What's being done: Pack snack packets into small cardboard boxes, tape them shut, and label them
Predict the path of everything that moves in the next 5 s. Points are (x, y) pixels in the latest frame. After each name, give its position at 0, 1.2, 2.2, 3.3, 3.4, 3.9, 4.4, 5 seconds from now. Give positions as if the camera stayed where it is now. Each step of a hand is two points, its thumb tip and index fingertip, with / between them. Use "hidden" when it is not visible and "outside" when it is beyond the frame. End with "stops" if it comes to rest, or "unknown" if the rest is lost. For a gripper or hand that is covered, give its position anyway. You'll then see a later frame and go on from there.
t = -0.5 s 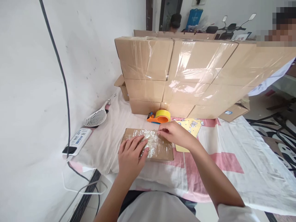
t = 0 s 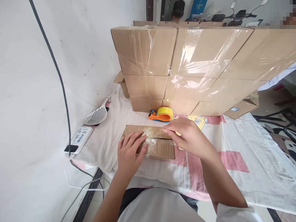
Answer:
small blue and white sticker: hidden hidden hidden (184, 140) (184, 140) (184, 137) (173, 144) (172, 154)
left hand: (145, 143)/(147, 137) (140, 149)/(143, 145) (140, 153)/(144, 147) (143, 155)/(142, 151) (143, 155)/(142, 151) (142, 156)/(140, 151) (141, 157)/(137, 150) (143, 157)/(137, 148)
right hand: (166, 129)/(167, 137) (143, 131)/(147, 136) (138, 124)/(148, 130) (187, 138)/(187, 140) (187, 138)/(188, 140) (187, 137)/(186, 134) (175, 144)/(172, 137) (171, 152)/(173, 146)

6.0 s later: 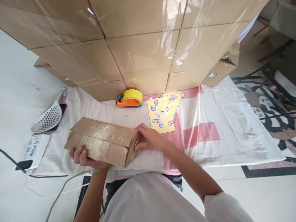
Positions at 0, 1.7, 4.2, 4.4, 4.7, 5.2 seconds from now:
small taped cardboard box: (103, 142) (238, 84) (226, 80) stops
small cardboard box with notched flaps: (55, 73) (55, 73) hidden outside (91, 136) (93, 139)
red snack packet: hidden (58, 74) (12, 129) (90, 155) (112, 175) (109, 174)
small blue and white sticker: (136, 143) hidden (224, 93) stops
left hand: (103, 153)/(88, 149) (110, 141)/(103, 131) outside (47, 166)/(38, 175) (79, 163)/(79, 165) (83, 162)/(80, 163)
right hand: (134, 151)/(134, 133) (216, 95)/(261, 97) unknown

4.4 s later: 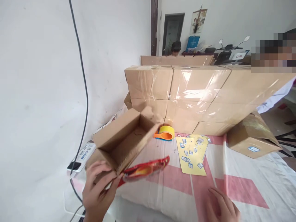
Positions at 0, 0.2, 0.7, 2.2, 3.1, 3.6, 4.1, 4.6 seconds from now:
small cardboard box with notched flaps: (124, 141) (149, 151) (152, 152) (160, 164) (154, 161) (154, 160) (154, 164) (149, 163)
red snack packet: (144, 170) (147, 204) (137, 204) (154, 163) (154, 163) (154, 163) hidden hidden
left hand: (119, 168)/(119, 172) (126, 176)/(128, 177) (131, 176)/(129, 177) (136, 180)/(130, 175) (129, 179)/(126, 170) (131, 177)/(131, 168) (134, 166)/(127, 156) (133, 167)/(128, 157)

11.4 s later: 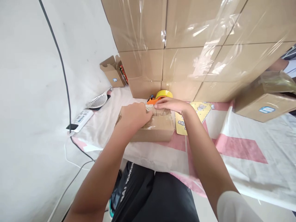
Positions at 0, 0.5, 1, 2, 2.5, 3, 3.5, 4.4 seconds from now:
small cardboard box with notched flaps: (147, 125) (148, 123) (150, 124) (135, 125) (131, 121) stops
strip of clear tape: (153, 111) (153, 109) (151, 109) (140, 110) (124, 107) (174, 148) (264, 167) (184, 153)
left hand: (149, 110)/(142, 113) (147, 111)/(145, 118) (141, 109)/(139, 115) (134, 109)/(128, 115) (96, 92)/(101, 101) (134, 154)/(133, 168) (134, 183)/(131, 193) (180, 146)/(190, 145)

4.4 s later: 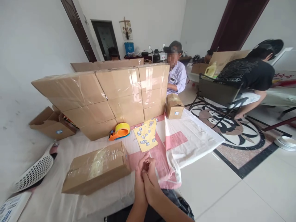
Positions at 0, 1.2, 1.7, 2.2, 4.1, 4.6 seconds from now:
left hand: (140, 163)/(149, 156) (138, 173)/(141, 167) unknown
right hand: (143, 172)/(142, 166) (144, 164)/(135, 160) (126, 180)/(124, 160) (126, 187)/(124, 165) (175, 132)/(175, 134) (175, 153)/(182, 162)

